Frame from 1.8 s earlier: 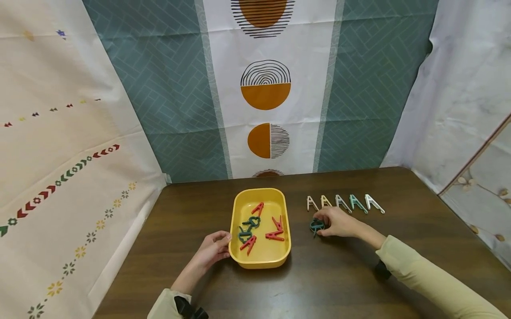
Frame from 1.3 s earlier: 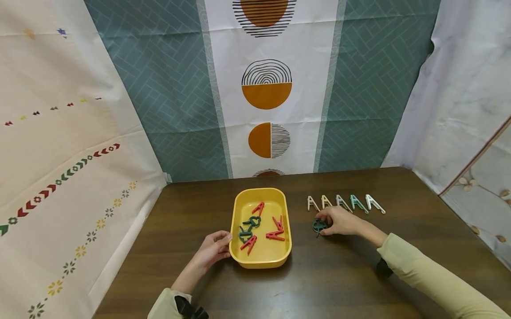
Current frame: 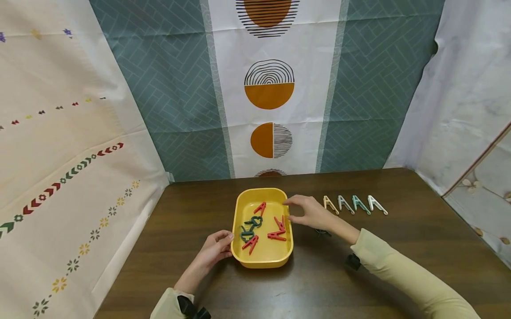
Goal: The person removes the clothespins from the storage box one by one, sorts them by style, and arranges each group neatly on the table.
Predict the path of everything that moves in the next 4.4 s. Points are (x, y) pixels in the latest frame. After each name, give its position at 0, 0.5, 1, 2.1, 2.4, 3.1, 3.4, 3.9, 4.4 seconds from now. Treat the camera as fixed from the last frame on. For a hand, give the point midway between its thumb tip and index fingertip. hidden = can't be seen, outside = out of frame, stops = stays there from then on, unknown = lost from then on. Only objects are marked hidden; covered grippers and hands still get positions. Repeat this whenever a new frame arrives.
right hand: (283, 212) (267, 218) (256, 222) (247, 224) (250, 225) (253, 232) (255, 231) (254, 230) (255, 219)

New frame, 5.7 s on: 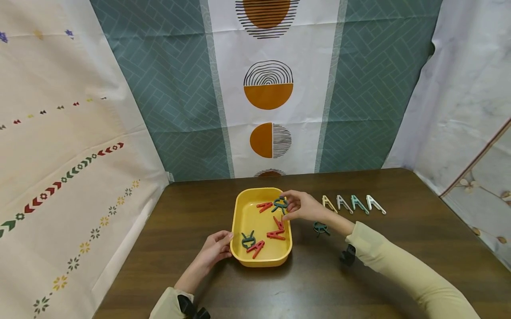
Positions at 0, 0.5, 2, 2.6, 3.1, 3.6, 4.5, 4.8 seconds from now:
dark green round clip: (280, 205) (295, 206) (328, 217) (340, 221) (340, 223) stops
right hand: (279, 207) (293, 208) (328, 219) (339, 222) (340, 225) (340, 225) (325, 214) (317, 210)

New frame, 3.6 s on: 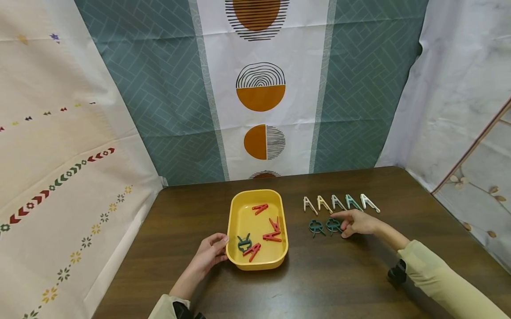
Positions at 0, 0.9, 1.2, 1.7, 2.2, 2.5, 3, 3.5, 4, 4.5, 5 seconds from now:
right hand: (335, 226) (319, 214) (311, 211) (296, 210) (275, 214) (267, 219) (256, 231) (245, 240) (248, 239) (249, 248) (246, 245)

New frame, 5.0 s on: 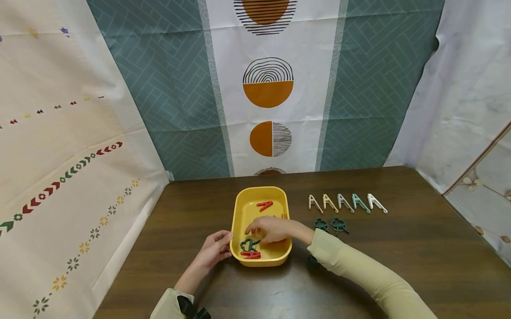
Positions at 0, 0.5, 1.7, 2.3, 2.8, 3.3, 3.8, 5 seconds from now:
dark green round clip: (248, 245) (248, 248) (254, 242) (253, 233) (256, 230) (266, 221) (279, 215) (309, 224)
right hand: (250, 242) (245, 249) (250, 245) (249, 236) (252, 232) (262, 223) (275, 216) (305, 225)

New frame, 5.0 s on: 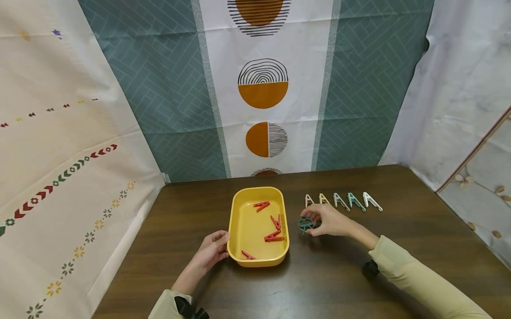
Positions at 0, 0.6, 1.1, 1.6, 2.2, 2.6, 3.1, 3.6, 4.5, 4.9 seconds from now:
dark green round clip: (306, 223) (324, 224) (340, 222) (353, 220) stops
right hand: (302, 224) (321, 225) (335, 222) (349, 220) (349, 220) (347, 220) (330, 215) (310, 213) (277, 221) (264, 230)

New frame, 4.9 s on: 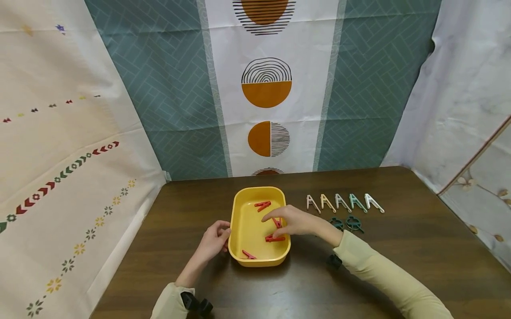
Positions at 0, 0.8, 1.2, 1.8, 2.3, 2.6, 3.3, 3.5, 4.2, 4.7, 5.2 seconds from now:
red clothespin: (249, 255) (249, 255) (249, 255) (246, 256) (253, 248) (252, 248) (250, 245) (250, 237) (266, 222) (282, 220) (294, 222)
right hand: (266, 230) (252, 253) (250, 255) (247, 256) (252, 250) (256, 252) (253, 245) (253, 239) (269, 226) (284, 226) (294, 229)

